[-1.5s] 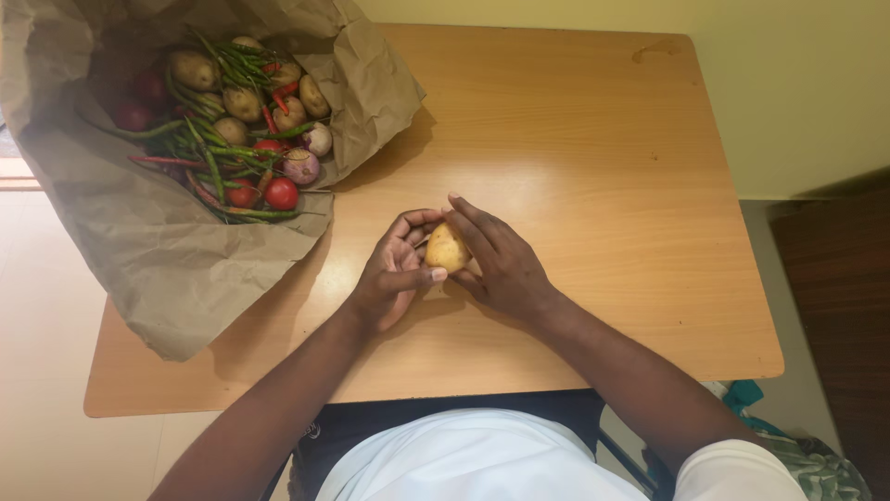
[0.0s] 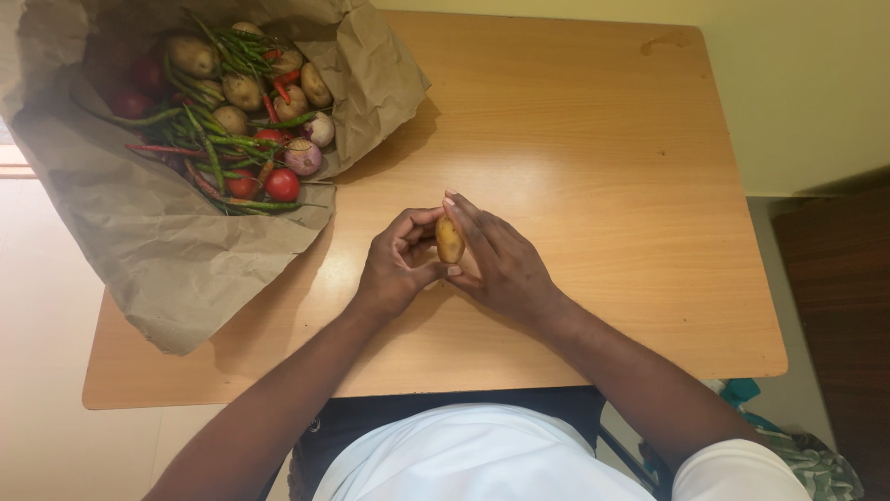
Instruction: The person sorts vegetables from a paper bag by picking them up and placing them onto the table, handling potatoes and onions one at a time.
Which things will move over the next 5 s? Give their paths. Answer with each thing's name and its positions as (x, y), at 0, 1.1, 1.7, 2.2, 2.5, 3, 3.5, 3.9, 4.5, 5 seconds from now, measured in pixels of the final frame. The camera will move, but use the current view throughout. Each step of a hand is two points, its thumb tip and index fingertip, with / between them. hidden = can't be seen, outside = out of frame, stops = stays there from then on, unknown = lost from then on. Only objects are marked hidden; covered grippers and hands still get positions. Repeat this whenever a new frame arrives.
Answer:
yellow-brown potato: (449, 239) (449, 238) (439, 233) (459, 257) (440, 232) (443, 226) (450, 235) (448, 234) (462, 244) (461, 249)
left hand: (460, 270)/(448, 211) (443, 252)/(447, 227) (433, 241)/(439, 211) (462, 272)/(446, 230) (449, 253)/(442, 216) (436, 242)/(439, 210) (421, 245)/(434, 202) (461, 258)/(442, 227) (463, 277)/(454, 223) (469, 287)/(447, 214)
right hand: (443, 275)/(450, 203) (449, 265)/(458, 201) (447, 261)/(457, 222) (452, 277)/(440, 221) (445, 257)/(441, 233) (445, 262)/(430, 224) (443, 271)/(456, 201) (452, 263)/(445, 221) (451, 281)/(458, 199) (455, 286)/(451, 197)

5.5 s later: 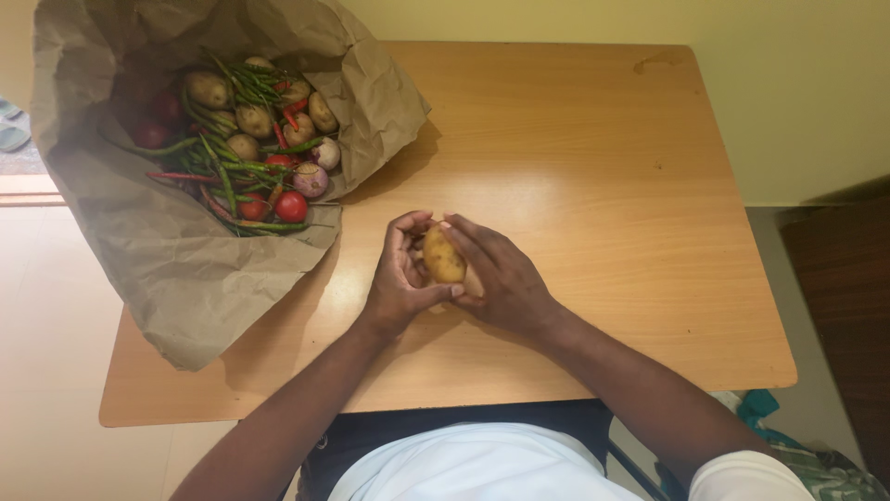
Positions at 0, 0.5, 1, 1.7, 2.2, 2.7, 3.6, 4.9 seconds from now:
yellow-brown potato: (444, 256) (456, 256) (442, 249) (438, 258) (439, 255) (435, 257) (485, 244) (480, 59)
left hand: (458, 288)/(427, 216) (447, 265)/(456, 236) (442, 264)/(437, 225) (448, 256)/(448, 240) (445, 262)/(434, 234) (435, 254)/(429, 236) (450, 268)/(433, 230) (444, 261)/(441, 241)
right hand: (446, 295)/(445, 224) (443, 285)/(450, 221) (452, 274)/(455, 246) (453, 279)/(445, 230) (444, 282)/(451, 220) (455, 281)/(447, 222) (490, 249)/(501, 202) (463, 77)/(463, 34)

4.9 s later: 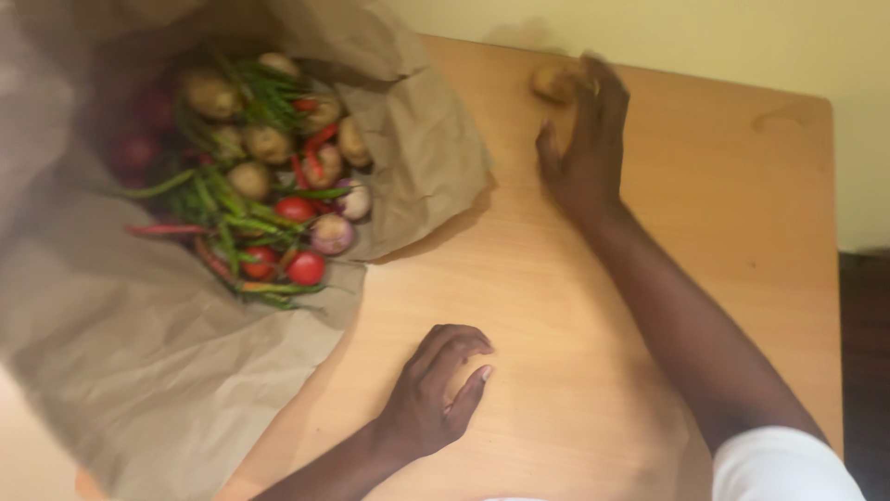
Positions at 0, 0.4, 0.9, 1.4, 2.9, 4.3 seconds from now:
small white and purple onion: (352, 199) (352, 199) (352, 199) (351, 186) (516, 362) (511, 376)
left hand: (485, 370)/(486, 348) (486, 381)/(485, 359) (484, 399)/(483, 370) (486, 396)/(487, 363) (514, 393)/(501, 350) (510, 419)/(498, 361)
right hand: (543, 122)/(559, 74) (396, 157)/(436, 88) (403, 108)/(432, 54) (354, 207)/(342, 191) (513, 412)/(528, 375) (507, 422)/(526, 376)

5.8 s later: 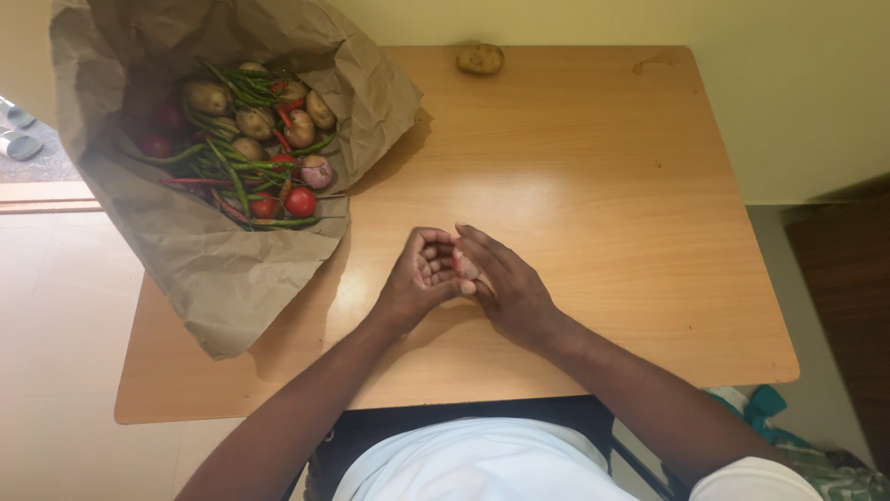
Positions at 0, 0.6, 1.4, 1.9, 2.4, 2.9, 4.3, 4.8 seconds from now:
small white and purple onion: (466, 264) (454, 248) (461, 262) (460, 268) (458, 259) stops
left hand: (467, 284)/(450, 244) (444, 254)/(448, 230) (450, 257)/(459, 249) (451, 255)/(458, 249) (465, 272)/(455, 248) (464, 275)/(451, 248) stops
right hand: (464, 284)/(457, 244) (464, 272)/(474, 236) (463, 282)/(455, 240) (455, 293)/(455, 240) (458, 289)/(453, 238) (461, 283)/(453, 239) (455, 287)/(454, 241) (458, 288)/(457, 231)

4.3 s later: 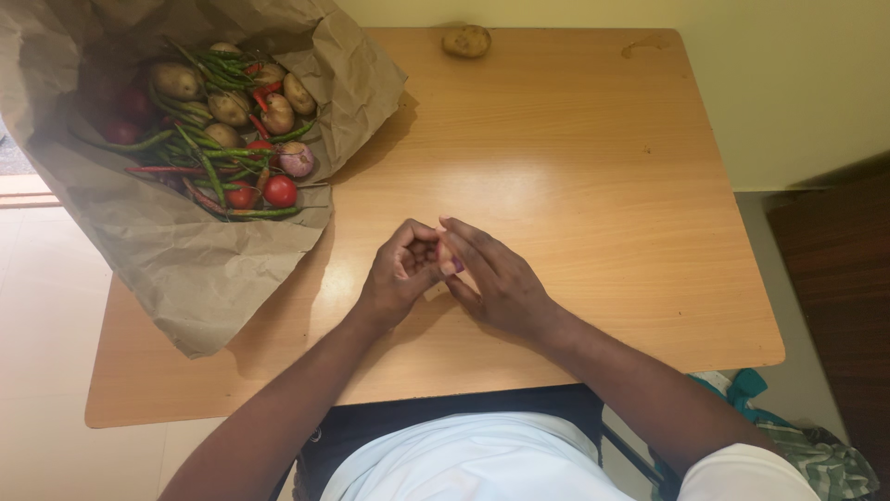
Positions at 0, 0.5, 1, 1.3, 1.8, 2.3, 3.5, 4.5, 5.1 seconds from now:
left hand: (454, 267)/(443, 244) (457, 271)/(441, 237) (438, 245)/(447, 218) (454, 273)/(447, 234) (454, 270)/(440, 238) (452, 264)/(430, 221) (444, 252)/(445, 242) (460, 268)/(456, 251) (458, 274)/(442, 236)
right hand: (445, 277)/(444, 230) (448, 278)/(447, 220) (455, 262)/(461, 228) (451, 272)/(444, 227) (451, 277)/(452, 218) (447, 275)/(453, 225) (441, 277)/(440, 235) (449, 277)/(448, 233) (449, 278)/(445, 227)

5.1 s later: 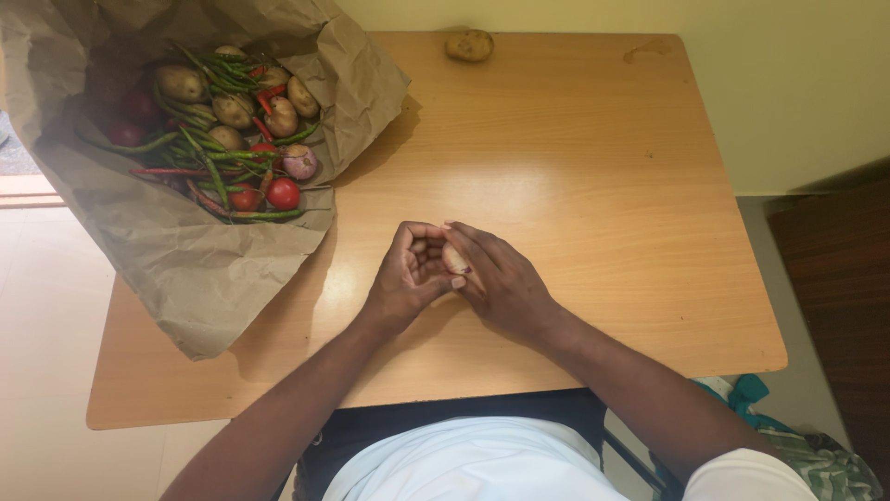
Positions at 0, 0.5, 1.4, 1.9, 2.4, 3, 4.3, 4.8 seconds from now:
left hand: (460, 278)/(443, 240) (446, 262)/(459, 244) (448, 258)/(449, 238) (454, 265)/(449, 236) (462, 278)/(451, 243) (433, 254)/(460, 242) (456, 259)/(456, 245) (457, 278)/(444, 248)

